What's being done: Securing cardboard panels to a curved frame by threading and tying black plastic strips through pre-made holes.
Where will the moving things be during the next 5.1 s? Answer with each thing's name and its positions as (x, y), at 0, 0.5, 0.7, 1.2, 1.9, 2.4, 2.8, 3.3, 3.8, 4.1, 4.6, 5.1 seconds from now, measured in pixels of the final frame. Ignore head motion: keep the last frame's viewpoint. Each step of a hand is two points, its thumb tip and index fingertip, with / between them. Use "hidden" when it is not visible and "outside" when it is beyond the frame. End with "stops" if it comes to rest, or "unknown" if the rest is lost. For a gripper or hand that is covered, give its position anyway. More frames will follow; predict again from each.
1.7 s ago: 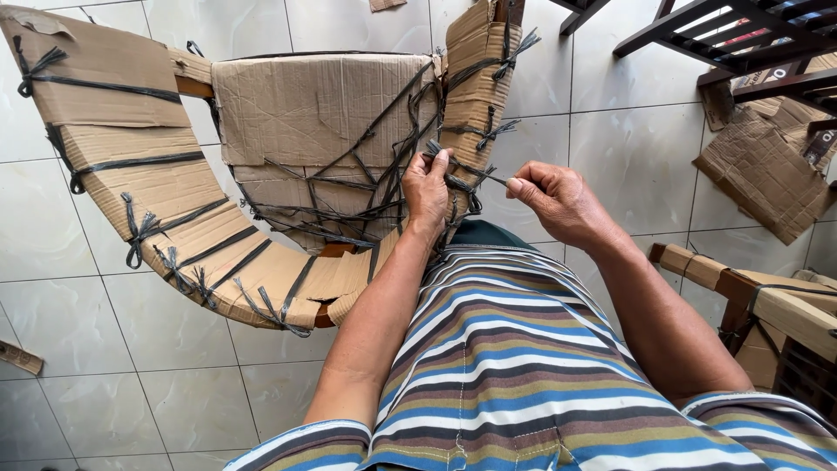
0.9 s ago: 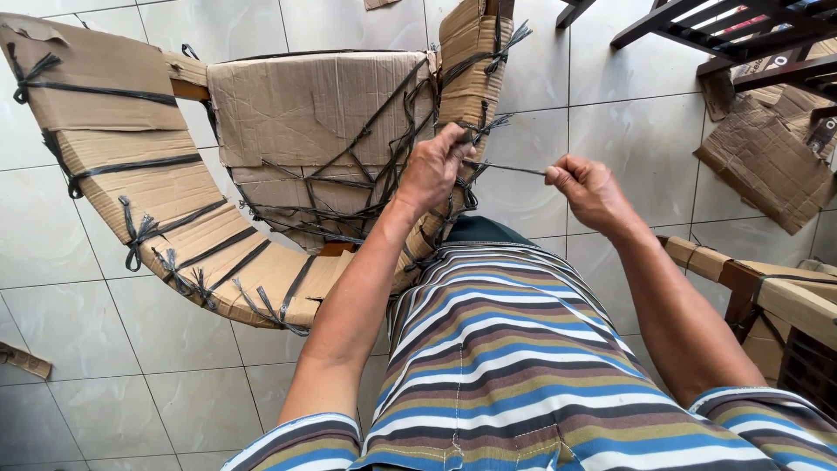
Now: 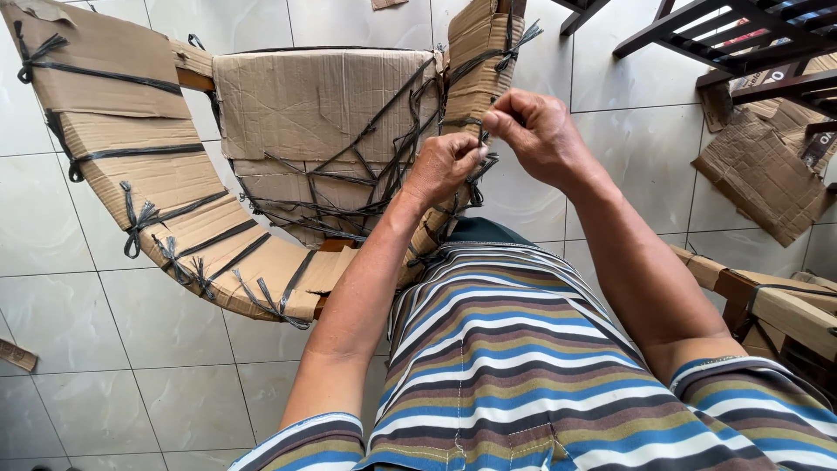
cardboard-wrapped curved wooden chair: (285, 170) (285, 170) (285, 170) (285, 170) (285, 170) (285, 170) (285, 170) (285, 170) (285, 170) (285, 170) (312, 178) (324, 195)
black plastic strip: (483, 141) (464, 129) (465, 133) (466, 137) (462, 145) (470, 151) (469, 153) (474, 164) (476, 163) (474, 166) (429, 180) hidden
left hand: (486, 151)/(476, 158) (473, 137)/(475, 153) (473, 137)/(476, 152) (460, 139)/(464, 130) (464, 160)/(457, 127) (462, 153)/(461, 144) (469, 160)/(466, 152) (459, 173)/(459, 171) (461, 171)/(466, 171) (456, 171)/(457, 176) (460, 230)/(433, 196) (389, 337)/(387, 323)
right hand: (487, 111)/(489, 120) (478, 142)/(473, 133) (484, 143)/(480, 140) (475, 148)/(476, 148) (471, 153)/(467, 148) (474, 151)/(473, 156) (474, 150)/(474, 154) (482, 147)/(489, 154) (492, 149)/(498, 157) (496, 150)/(500, 154) (436, 180)/(432, 141) (436, 184)/(435, 157)

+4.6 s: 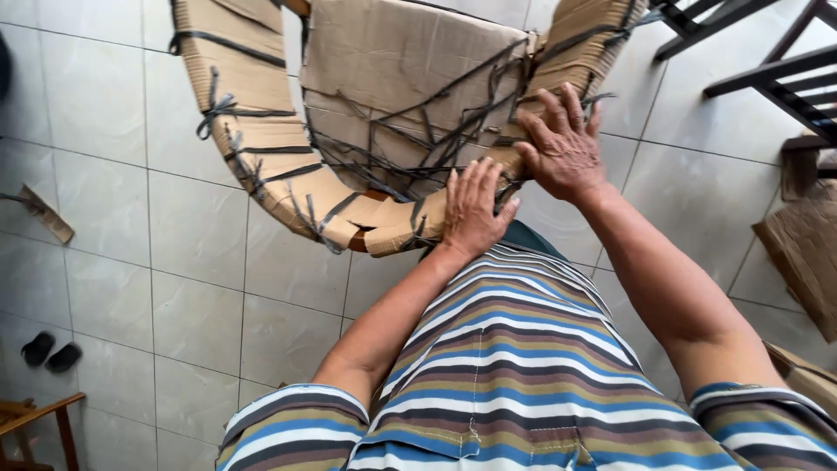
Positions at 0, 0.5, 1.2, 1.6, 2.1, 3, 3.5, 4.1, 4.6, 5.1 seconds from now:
cardboard-wrapped curved wooden chair: (386, 118) (392, 137) (410, 141) (396, 142) (386, 133) (380, 132) (403, 128) (391, 135) stops
black plastic strip: hidden hidden hidden hidden hidden (354, 164) (269, 146) (181, 211) (180, 195) (203, 166)
left hand: (517, 203)/(499, 164) (417, 288)/(420, 274) (287, 258)/(270, 252) (248, 159)/(229, 161) (247, 159)/(220, 158) (249, 159)/(218, 154) (256, 163)/(233, 163) (173, 210)/(185, 210) (148, 184)/(159, 194) (159, 148)/(167, 175)
right hand: (514, 141)/(519, 104) (509, 149)/(513, 125) (513, 138)/(518, 114) (507, 139)/(512, 120) (382, 137)/(384, 132) (348, 146)/(350, 145) (276, 150)/(262, 130) (199, 225)/(186, 207) (207, 207)/(207, 204) (240, 172)/(242, 169)

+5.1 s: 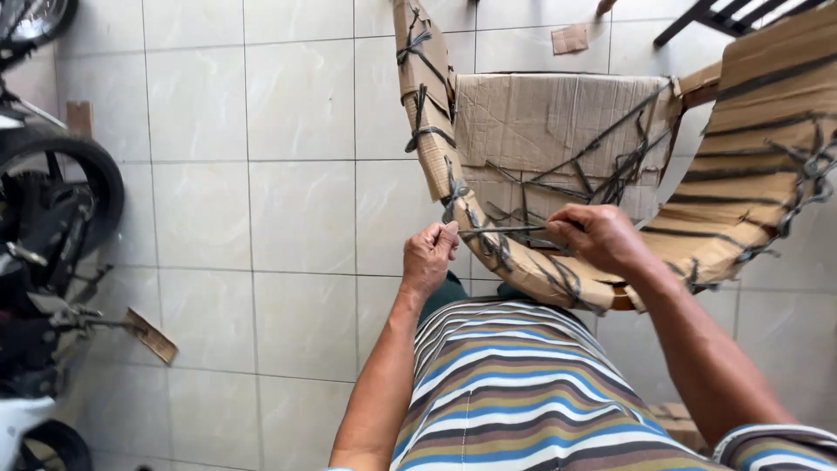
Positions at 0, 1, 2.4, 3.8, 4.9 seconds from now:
black plastic strip: (502, 229) (518, 117) (388, 84) (419, 76) (407, 72)
left hand: (454, 220)/(456, 245) (388, 157)/(396, 167) (335, 73)/(350, 82) (414, 62)/(409, 90) (407, 41)/(417, 68)
right hand: (550, 226)/(547, 224) (530, 120)/(528, 129) (510, 86)/(509, 106) (422, 80)/(424, 63) (407, 86)/(414, 89)

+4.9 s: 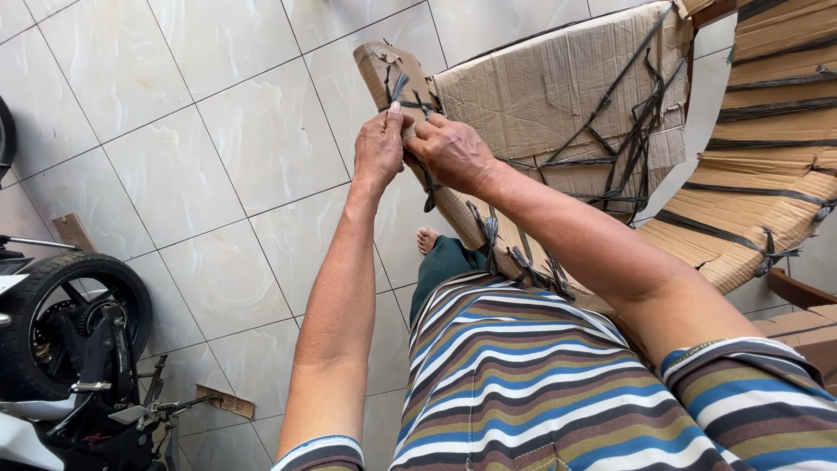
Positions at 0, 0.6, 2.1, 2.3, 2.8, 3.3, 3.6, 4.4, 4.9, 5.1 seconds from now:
black plastic strip: (405, 133) (420, 151) (434, 144) (434, 142) (417, 136) (411, 134) (410, 144) (409, 142) (420, 149) (419, 150)
left hand: (396, 104)/(413, 122) (450, 180)/(452, 180) (394, 140)/(408, 149) (404, 135)/(414, 134) (426, 143)/(420, 156) (410, 133)/(411, 133) (400, 136)/(389, 124) (411, 159)/(397, 120) (411, 155)/(414, 153) (415, 160)/(414, 150)
right hand: (411, 148)/(419, 149) (420, 147)/(414, 156) (467, 122)/(476, 133) (454, 117)/(466, 130) (422, 111)/(406, 107) (424, 137)/(415, 137) (414, 142)/(412, 140) (420, 146)/(416, 147) (423, 146)/(421, 154) (421, 147)/(420, 153)

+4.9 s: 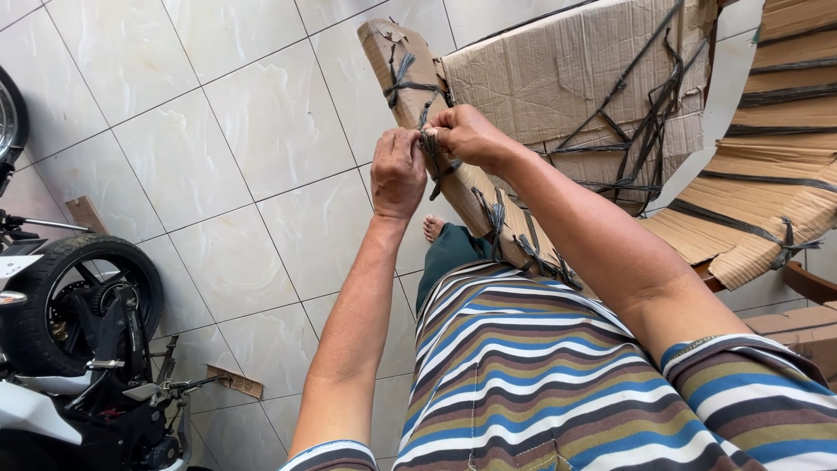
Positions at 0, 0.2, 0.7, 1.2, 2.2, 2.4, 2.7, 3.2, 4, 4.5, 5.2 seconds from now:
cardboard-wrapped curved wooden chair: (604, 149) (604, 149) (604, 149) (604, 149) (582, 147) (576, 152) (585, 154) (627, 149) stops
black plastic strip: hidden hidden hidden hidden hidden (557, 193) (559, 164) (593, 171) (730, 276) outside (711, 306)
left hand: (416, 140)/(418, 138) (419, 145)/(418, 135) (411, 148)/(413, 147) (464, 140)/(453, 122) (484, 134)/(485, 132) (481, 135)/(483, 132) (479, 138)/(479, 136) (587, 222)/(589, 184) (561, 366)/(561, 377) (760, 342)/(758, 351) (627, 312)/(636, 327)
right hand: (428, 131)/(426, 139) (426, 131)/(425, 138) (425, 125)/(430, 127) (472, 170)/(469, 167) (576, 199)/(578, 188) (567, 197)/(568, 194) (561, 175)/(562, 173) (598, 178)/(606, 177) outside outside (787, 286)/(784, 291)

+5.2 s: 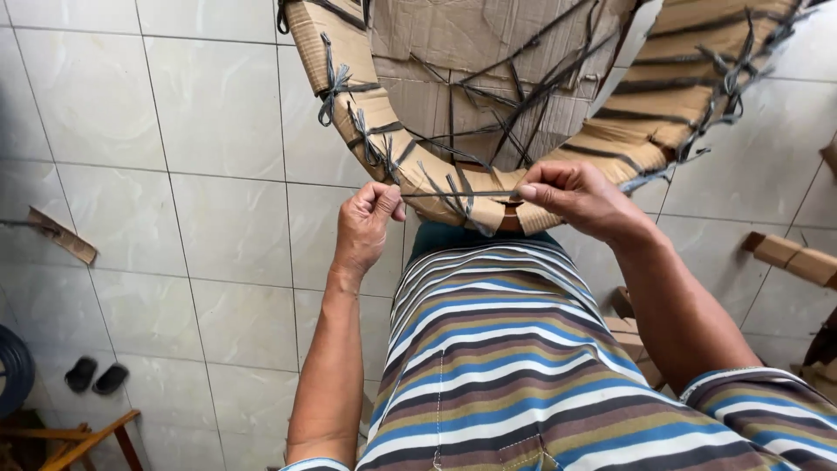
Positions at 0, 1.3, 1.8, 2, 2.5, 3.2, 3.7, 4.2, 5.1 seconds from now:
black plastic strip: (460, 194) (384, 50) (393, 59) (399, 81) (340, 70) (306, 31) (328, 42) (322, 37) (309, 30)
left hand: (391, 181)/(398, 202) (320, 53)/(333, 62) (333, 85)/(349, 103) (363, 106)/(374, 119) (287, 73)/(302, 74) (289, 23)/(302, 33) (319, 32)/(332, 44) (316, 38)/(332, 46) (300, 29)/(317, 57)
right hand: (520, 186)/(518, 193) (391, 50)/(400, 61) (414, 64)/(416, 70) (398, 70)/(399, 79) (400, 52)/(409, 69) (328, 31)/(328, 40) (342, 38)/(340, 47) (326, 30)/(333, 37) (313, 23)/(305, 15)

